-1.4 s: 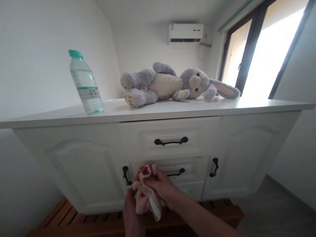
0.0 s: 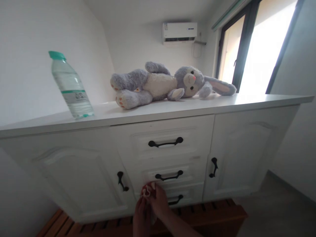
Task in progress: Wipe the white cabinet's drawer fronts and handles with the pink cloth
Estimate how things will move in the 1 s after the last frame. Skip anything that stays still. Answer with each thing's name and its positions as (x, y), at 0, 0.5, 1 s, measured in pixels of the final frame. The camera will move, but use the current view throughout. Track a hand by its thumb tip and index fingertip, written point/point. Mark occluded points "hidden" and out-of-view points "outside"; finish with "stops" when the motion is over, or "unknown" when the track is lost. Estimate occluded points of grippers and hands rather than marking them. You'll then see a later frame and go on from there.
pink patterned cloth: (149, 195) (142, 184) (191, 172)
left hand: (149, 204)/(149, 196) (140, 186)/(139, 177) (192, 176)/(195, 166)
right hand: (146, 194)/(147, 190) (139, 174)/(137, 173) unknown

